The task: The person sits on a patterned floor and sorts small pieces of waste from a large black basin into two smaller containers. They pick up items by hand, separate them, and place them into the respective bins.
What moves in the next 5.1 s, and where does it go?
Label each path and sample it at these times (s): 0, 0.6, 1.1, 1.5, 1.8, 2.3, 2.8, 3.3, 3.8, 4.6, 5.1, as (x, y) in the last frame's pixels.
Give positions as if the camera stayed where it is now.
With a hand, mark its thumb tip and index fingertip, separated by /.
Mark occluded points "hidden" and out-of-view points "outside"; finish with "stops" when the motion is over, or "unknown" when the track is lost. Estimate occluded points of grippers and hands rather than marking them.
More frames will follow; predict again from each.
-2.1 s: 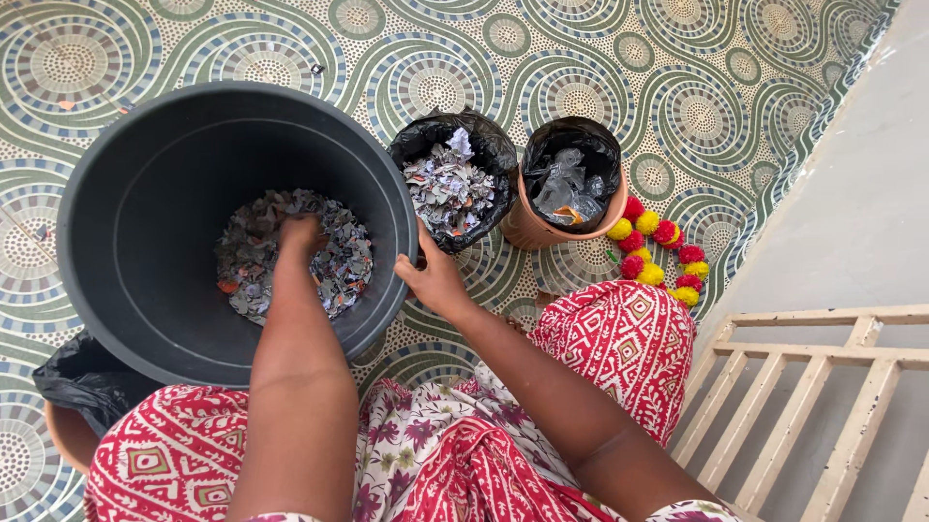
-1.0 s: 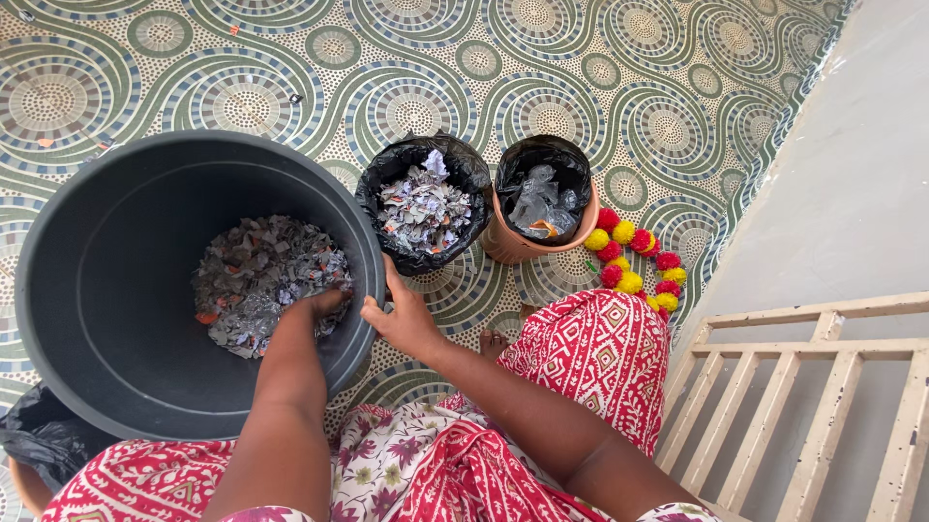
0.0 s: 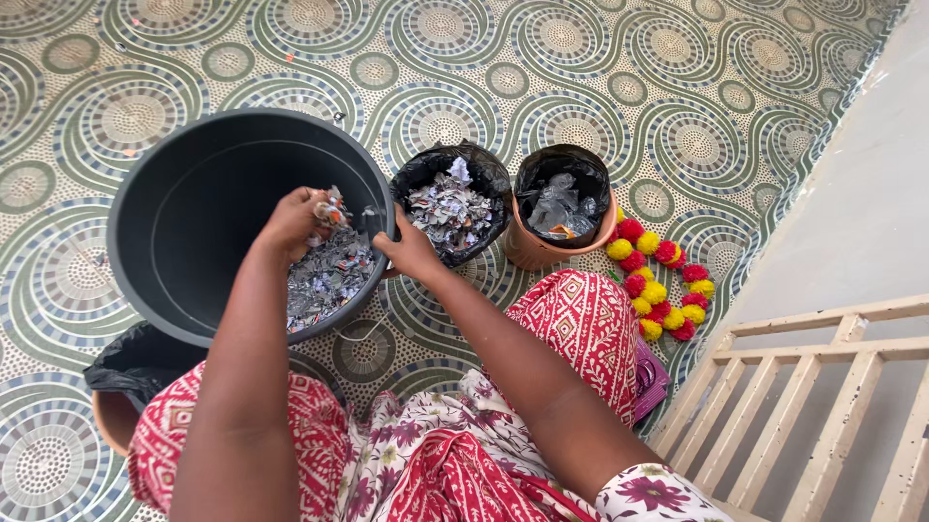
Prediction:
large black plastic basin: (251, 228) (179, 234) stops
handful of shredded paper: (328, 212) (313, 186) (324, 188) (312, 193) (311, 187) (297, 180) (295, 176) (307, 176) (303, 170) (291, 175) (313, 177)
whitish paper strip: hidden hidden hidden hidden (323, 194) (342, 191) hidden hidden hidden hidden hidden
orange and white paper scrap: hidden hidden hidden hidden hidden hidden hidden hidden (328, 180) (438, 160) hidden
left hand: (324, 189)/(328, 199) (306, 167)/(310, 177) (310, 172)/(317, 181) (319, 163)/(322, 189) (314, 163)/(316, 176) (296, 152)/(300, 165) (293, 151)/(293, 166) (305, 155)/(313, 167) (304, 149)/(309, 161) (290, 150)/(294, 160) (322, 159)/(328, 173)
right hand: (376, 239)/(384, 195) (316, 196)/(332, 154) (330, 202)/(325, 182) (334, 210)/(324, 195) (333, 197)/(326, 184) (363, 176)/(358, 166) (437, 175)/(434, 162) (327, 207)/(326, 172) (346, 184)/(340, 176) (432, 181)/(430, 173) (325, 196)/(324, 176)

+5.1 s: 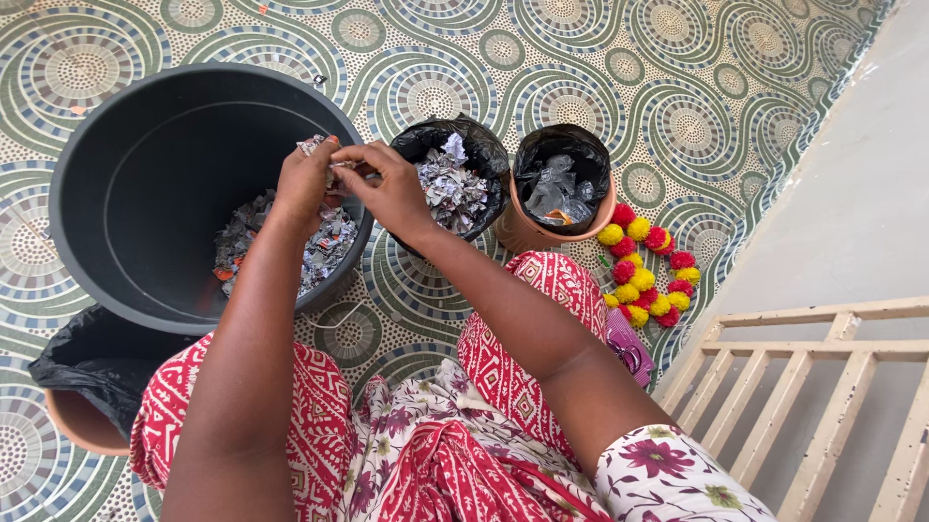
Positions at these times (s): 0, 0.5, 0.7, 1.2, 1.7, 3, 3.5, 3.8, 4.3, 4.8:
handful of shredded paper: (319, 157) (309, 157) (306, 157) (314, 159) (315, 160) (303, 157) (312, 162) (309, 163) (314, 162) (299, 157)
pale lilac paper scrap: hidden (374, 161) (436, 164) hidden hidden hidden hidden hidden hidden hidden
grey paper scrap: hidden hidden hidden hidden hidden hidden hidden hidden (323, 165) (357, 145)
left hand: (330, 138)/(335, 153) (310, 131)/(313, 144) (308, 132)/(309, 146) (314, 136)/(319, 148) (321, 146)/(330, 158) (305, 139)/(314, 150) (312, 141)/(327, 149) (311, 145)/(327, 151) (313, 141)/(329, 151) (294, 132)/(310, 143)
right hand: (336, 175)/(334, 155) (385, 155)/(382, 146) (439, 178)/(432, 170) (367, 169)/(369, 149) (334, 188)/(326, 172) (431, 159)/(438, 165) (317, 197)/(321, 148) (313, 191)/(318, 151) (335, 172)/(331, 163) (377, 152)/(377, 144)

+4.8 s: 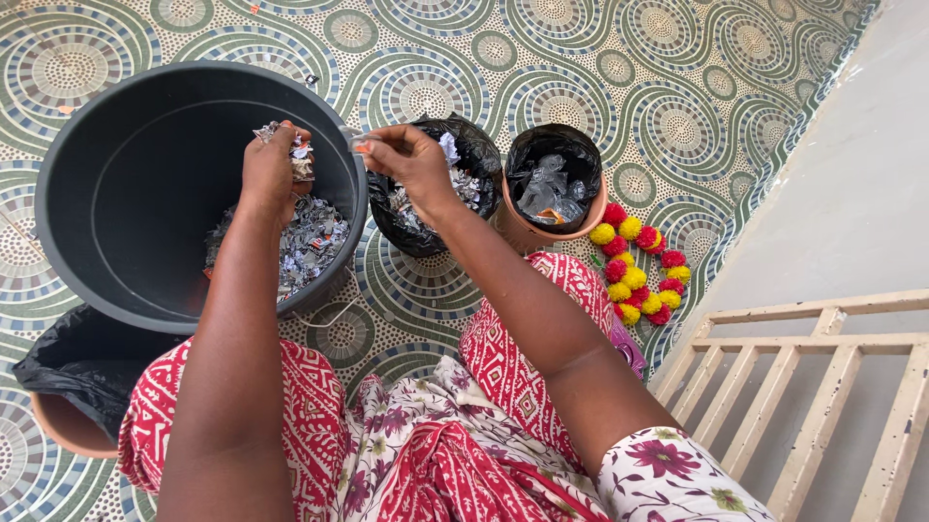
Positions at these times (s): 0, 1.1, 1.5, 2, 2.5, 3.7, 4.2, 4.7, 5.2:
handful of shredded paper: (293, 151) (308, 155) (312, 153) (301, 153) (300, 149) (305, 151) (292, 148) stops
grey paper scrap: hidden hidden (325, 160) (381, 140) hidden hidden hidden hidden hidden
grey and white paper scrap: hidden hidden hidden hidden hidden (325, 146) (377, 128) (441, 158) hidden
left hand: (289, 125)/(304, 137) (305, 135)/(322, 137) (318, 143)/(333, 153) (302, 137)/(315, 142) (302, 138)/(318, 144) (307, 136)/(327, 147) (293, 132)/(315, 142) (288, 130)/(308, 135) (287, 128)/(310, 134)
right hand: (373, 146)/(372, 138) (318, 196)/(322, 138) (333, 172)/(328, 158) (386, 142)/(385, 135) (449, 156)/(450, 146) (336, 157)/(334, 148) (389, 132)/(386, 127) (450, 162)/(445, 157) (439, 156)/(436, 148)

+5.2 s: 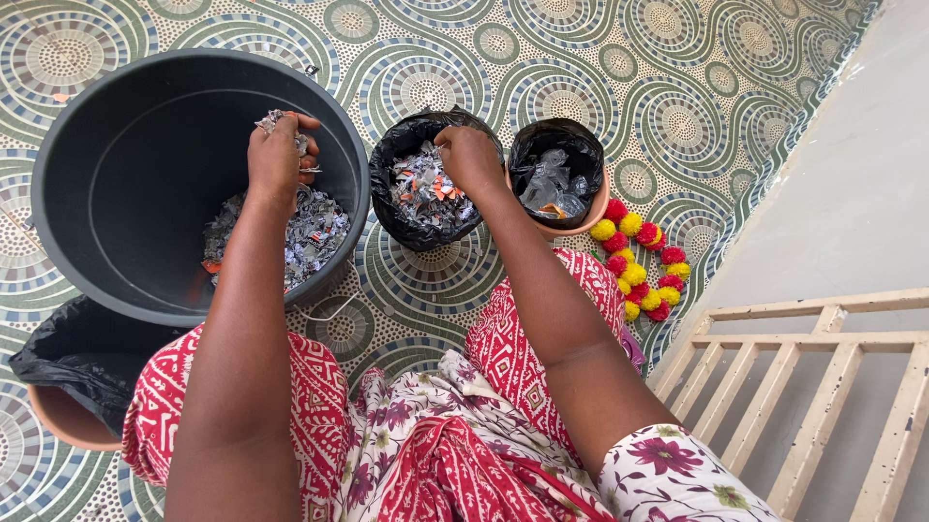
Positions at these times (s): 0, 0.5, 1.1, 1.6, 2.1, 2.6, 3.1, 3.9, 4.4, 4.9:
handful of shredded paper: (292, 136) (295, 146) (301, 142) (303, 143) (281, 136) (280, 137) (291, 136) (319, 150) (311, 152) (292, 144)
flat light grey scrap: hidden hidden hidden (323, 162) (422, 124) hidden hidden hidden hidden hidden
crumpled white scrap: hidden hidden hidden hidden hidden hidden hidden hidden (330, 143) (440, 103)
left hand: (290, 119)/(313, 126) (290, 117)/(308, 124) (312, 130)/(330, 145) (306, 126)/(315, 147) (291, 125)/(301, 142) (291, 128)/(301, 144) (324, 127)/(315, 143) (289, 106)/(337, 148) (304, 109)/(320, 141) (275, 101)/(290, 137)
right hand: (442, 150)/(439, 142) (309, 193)/(315, 139) (317, 176)/(312, 158) (337, 159)/(335, 148) (430, 119)/(432, 121) (472, 148)/(466, 142) (412, 137)/(411, 121) (324, 174)/(312, 145) (342, 158)/(340, 144) (438, 108)/(440, 98)

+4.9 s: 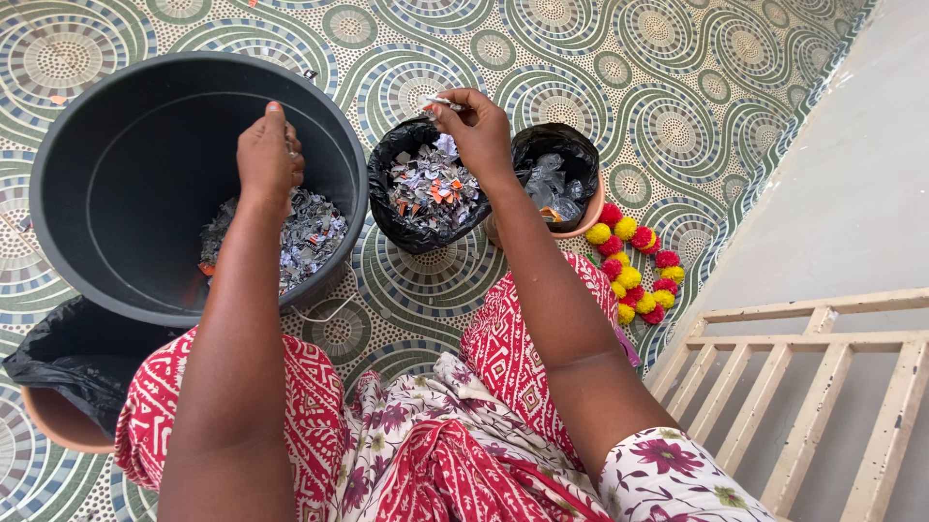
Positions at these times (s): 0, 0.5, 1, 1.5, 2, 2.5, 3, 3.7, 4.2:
handful of shredded paper: (289, 146) (278, 143) (282, 148) (276, 141) (281, 138) (263, 137) (250, 131) (285, 155) (292, 149)
crumpled white scrap: (437, 104) (462, 167) hidden hidden hidden hidden hidden hidden hidden
left hand: (272, 103)/(287, 139) (261, 101)/(276, 137) (264, 103)/(282, 140) (255, 92)/(272, 133) (261, 88)/(279, 130) (242, 88)/(262, 129) (229, 88)/(249, 122) (240, 91)/(268, 124) (262, 102)/(288, 130)
right hand: (435, 110)/(436, 100) (474, 162)/(473, 162) (448, 184)/(427, 170) (431, 216)/(409, 203) (425, 233)/(411, 203) (449, 189)/(426, 168) (415, 178)/(409, 139) (290, 190)/(310, 162) (297, 175)/(299, 149)

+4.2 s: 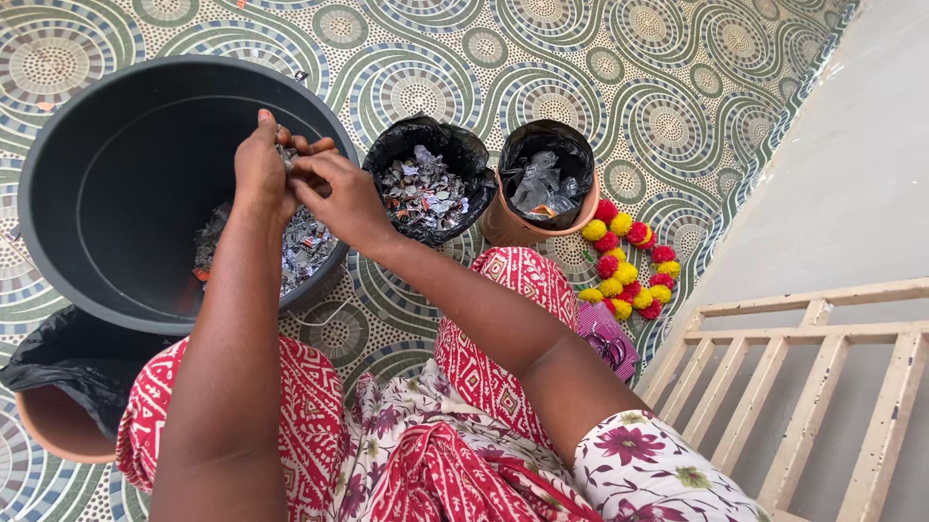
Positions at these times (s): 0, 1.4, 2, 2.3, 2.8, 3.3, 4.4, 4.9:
handful of shredded paper: (287, 158) (300, 160) (323, 161) (322, 174) (302, 171) (284, 169) (321, 168) (329, 171)
small bluish white paper scrap: hidden hidden hidden hidden (344, 149) (428, 133) hidden hidden
left hand: (257, 113)/(283, 140) (290, 130)/(323, 138) (311, 132)/(339, 163) (308, 128)/(344, 159) (309, 125)/(315, 163) (283, 149)/(285, 143) (297, 120)/(342, 144) (322, 168)/(348, 153)
right hand: (293, 183)/(293, 158) (338, 153)/(339, 125) (326, 175)/(328, 147) (325, 179)/(318, 160) (358, 157)/(356, 145) (437, 138)/(438, 127) (324, 188)/(316, 148) (338, 169)/(337, 159)

